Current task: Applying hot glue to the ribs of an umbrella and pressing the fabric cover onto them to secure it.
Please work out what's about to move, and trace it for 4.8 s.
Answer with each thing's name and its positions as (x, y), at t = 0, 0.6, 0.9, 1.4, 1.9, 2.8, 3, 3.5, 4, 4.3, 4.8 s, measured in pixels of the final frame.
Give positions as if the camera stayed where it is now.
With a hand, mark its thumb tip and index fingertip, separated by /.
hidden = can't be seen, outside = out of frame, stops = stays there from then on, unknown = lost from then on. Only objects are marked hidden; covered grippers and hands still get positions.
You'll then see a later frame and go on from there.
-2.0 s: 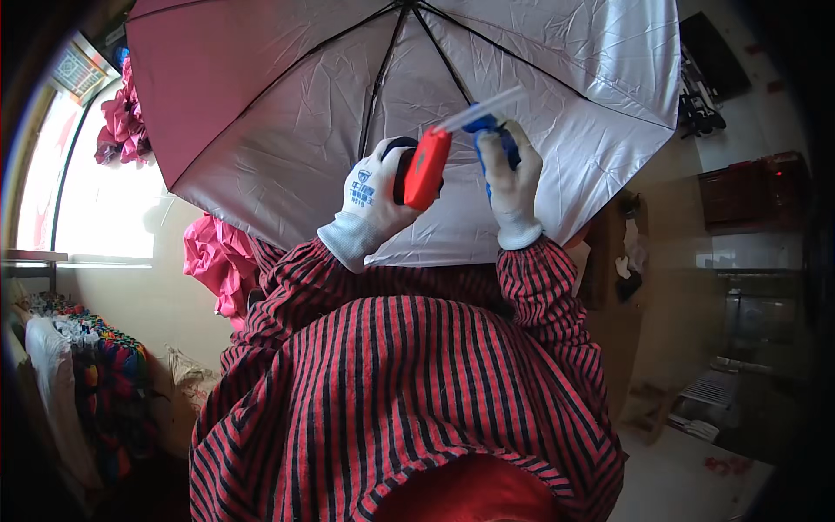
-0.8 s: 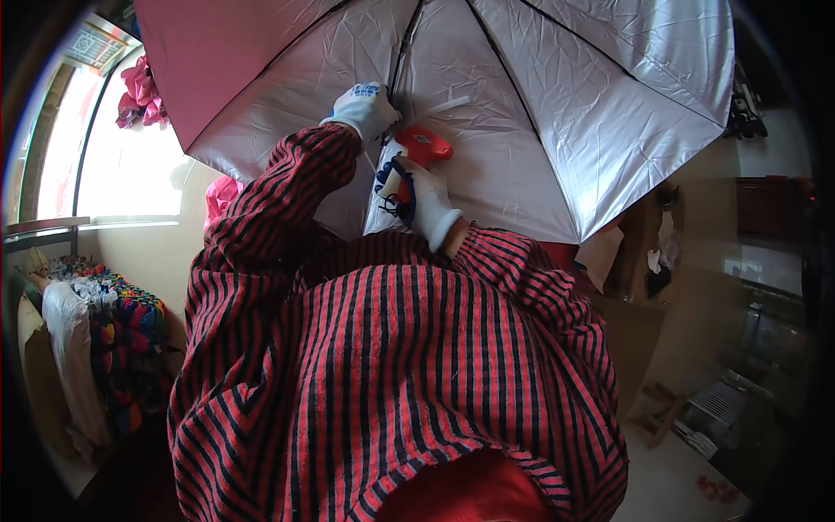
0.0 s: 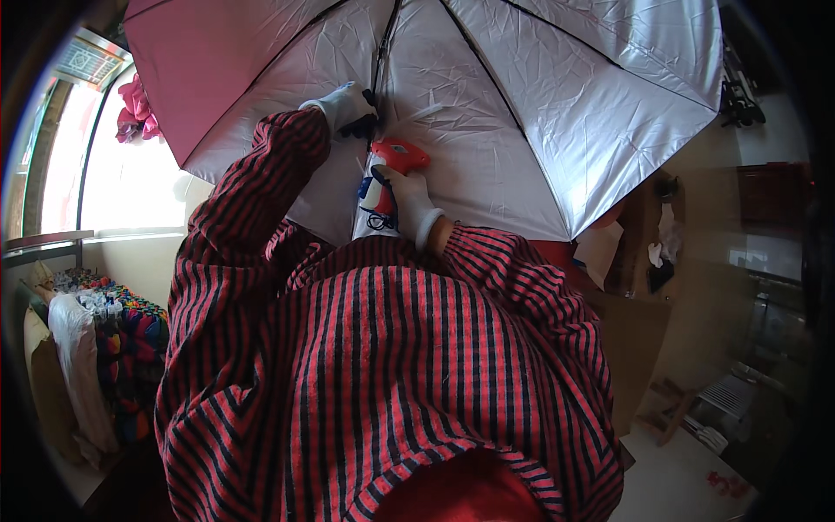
red glue gun: (397, 157) (396, 157) (400, 153) (394, 156) (400, 154) (397, 153) (396, 152) (434, 96) (455, 104) (519, 87) (452, 78)
pink and silver umbrella: (414, 81) (415, 81) (416, 82) (416, 83) (417, 81) (414, 80) (414, 76) (392, 40) (420, 38) (420, 35) (414, 27)
left hand: (376, 117)/(370, 121) (376, 115)/(368, 119) (376, 114)/(367, 120) (377, 113)/(367, 119) (373, 113)/(364, 117) (360, 120)/(367, 119) (361, 123)/(366, 122) (296, 48)/(298, 43) (372, 117)/(358, 100) (375, 129)/(364, 114) (379, 109)/(365, 100)
right hand: (377, 165)/(376, 166) (378, 167)/(379, 171) (380, 162)/(382, 166) (376, 164)/(376, 170) (382, 161)/(374, 165) (380, 161)/(369, 167) (377, 162)/(374, 169) (408, 117)/(403, 117) (433, 114)/(439, 112) (488, 88)/(494, 87) (434, 88)/(437, 88)

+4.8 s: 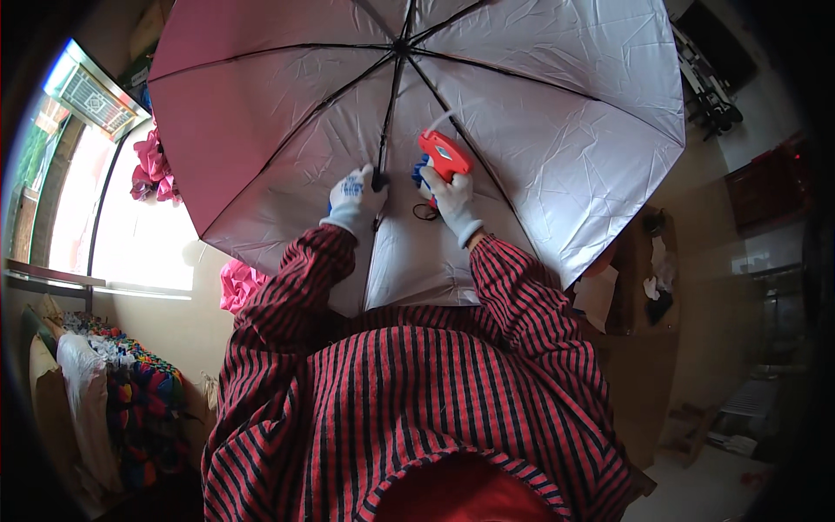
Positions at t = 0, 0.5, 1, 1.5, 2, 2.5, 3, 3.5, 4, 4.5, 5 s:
red glue gun: (444, 155) (414, 149) (420, 143) (416, 141) (418, 141) (404, 232) stops
pink and silver umbrella: (408, 111) (414, 109) (413, 109) (412, 106) (413, 107) (410, 152) (411, 155) stops
left hand: (383, 187)/(370, 180) (382, 148)/(377, 148) (373, 146)/(372, 147) (375, 146)/(375, 146) (380, 149)/(373, 149) (382, 199)/(371, 196) stops
right hand: (429, 167)/(431, 165) (398, 163)/(398, 168) (407, 153)/(400, 155) (403, 151)/(392, 152) (401, 151)/(397, 153) (384, 238)/(383, 239) (379, 244)/(377, 249) (389, 255)/(379, 256) (391, 242)/(380, 246) stops

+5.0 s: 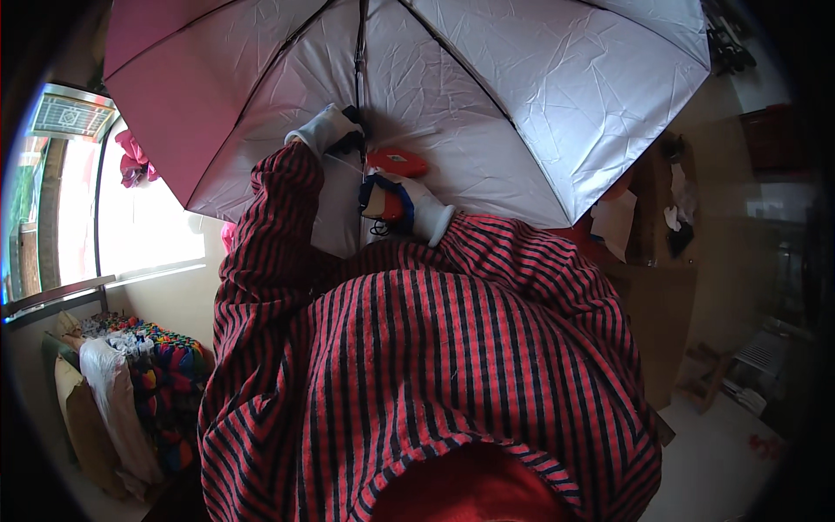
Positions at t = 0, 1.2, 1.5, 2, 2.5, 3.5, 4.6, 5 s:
red glue gun: (395, 163) (394, 162) (394, 161) (398, 153) (422, 130) (424, 108) (408, 71) (404, 66)
pink and silver umbrella: (395, 81) (394, 84) (394, 82) (393, 81) (393, 83) (396, 55) (404, 35) (404, 33)
left hand: (361, 130)/(353, 129) (370, 125)/(360, 131) (370, 124)/(361, 131) (366, 126)/(354, 126) (363, 129)/(349, 125) (374, 140)/(353, 128) (360, 78)/(356, 76) (359, 77)/(357, 75)
right hand: (380, 171)/(367, 178) (379, 173)/(370, 178) (379, 169)/(372, 176) (383, 161)/(376, 171) (403, 144)/(402, 147) (404, 122)/(405, 127) (386, 89)/(380, 82) (382, 85)/(375, 82)

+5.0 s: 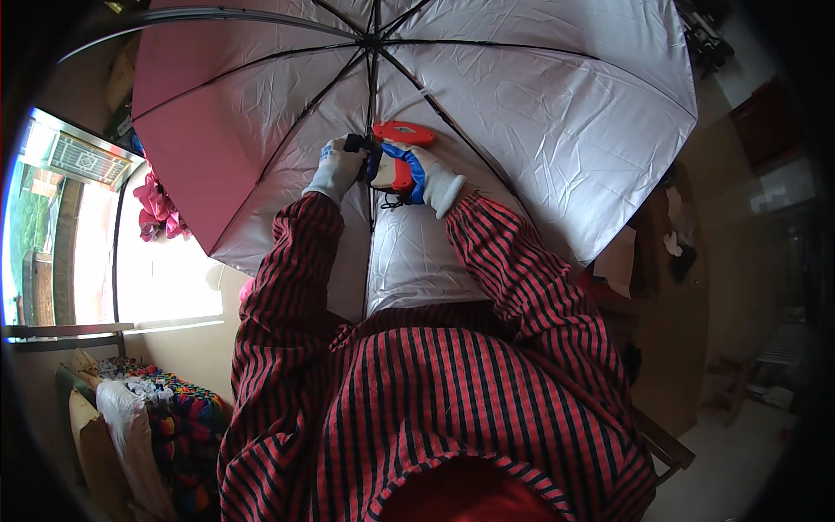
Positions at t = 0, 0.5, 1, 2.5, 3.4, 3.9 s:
red glue gun: (403, 134) (407, 134) (401, 229) (402, 224) (408, 127) (407, 122)
pink and silver umbrella: (401, 102) (399, 103) (403, 149) (402, 143) (397, 96) (399, 91)
left hand: (364, 148)/(362, 146) (364, 147)/(361, 144) (375, 197)/(364, 198) (372, 189)/(370, 188) (380, 140)/(370, 129) (371, 135)/(366, 131)
right hand: (385, 155)/(378, 152) (395, 152)/(389, 155) (381, 237)/(385, 237) (393, 233)/(381, 242) (391, 139)/(392, 141) (393, 136)/(388, 136)

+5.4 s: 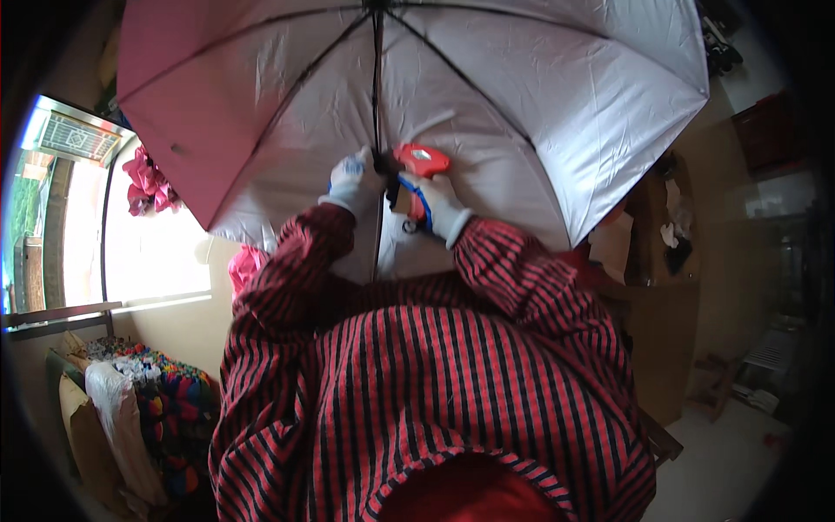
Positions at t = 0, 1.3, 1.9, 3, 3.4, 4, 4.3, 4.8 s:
red glue gun: (421, 162) (401, 198) (407, 195) (405, 198) (406, 193) (408, 192) (401, 171) (436, 147)
pink and silver umbrella: (402, 94) (410, 123) (407, 121) (408, 126) (406, 123) (410, 105) (386, 78) (396, 91)
left hand: (383, 172)/(371, 162) (378, 151)/(371, 163) (372, 151)/(366, 162) (372, 153)/(365, 163) (374, 152)/(370, 163) (384, 160)/(381, 163) (325, 115)/(316, 112) (301, 119)/(276, 106)
right hand: (404, 172)/(405, 171) (382, 209)/(388, 212) (391, 203)/(386, 210) (385, 209)/(385, 210) (389, 202)/(383, 208) (393, 202)/(388, 206) (388, 186)/(385, 185) (415, 161)/(418, 158)

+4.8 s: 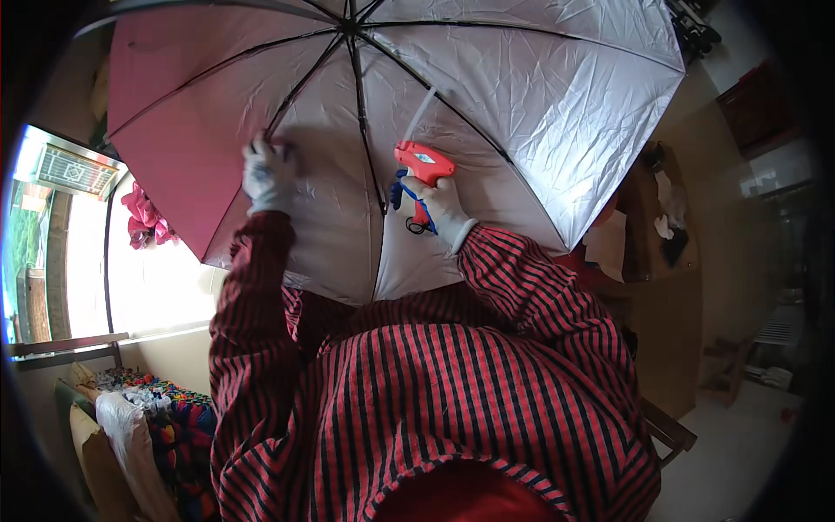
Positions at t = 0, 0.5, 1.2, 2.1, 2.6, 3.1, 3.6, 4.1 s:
red glue gun: (424, 163) (474, 134) (452, 138) (393, 127) (395, 129) (396, 129) (402, 125) (395, 121)
pink and silver umbrella: (381, 111) (385, 109) (383, 106) (387, 90) stops
left hand: (291, 146)/(265, 135) (382, 210)/(365, 180) (369, 175)/(358, 166) (361, 133)/(355, 131) unknown
right hand: (405, 178)/(408, 175) (453, 139)/(453, 139) (433, 150)/(433, 148) (377, 135)/(376, 144) (378, 144)/(379, 154) (379, 144)/(377, 146) (383, 142)/(376, 137) (376, 130)/(363, 132)

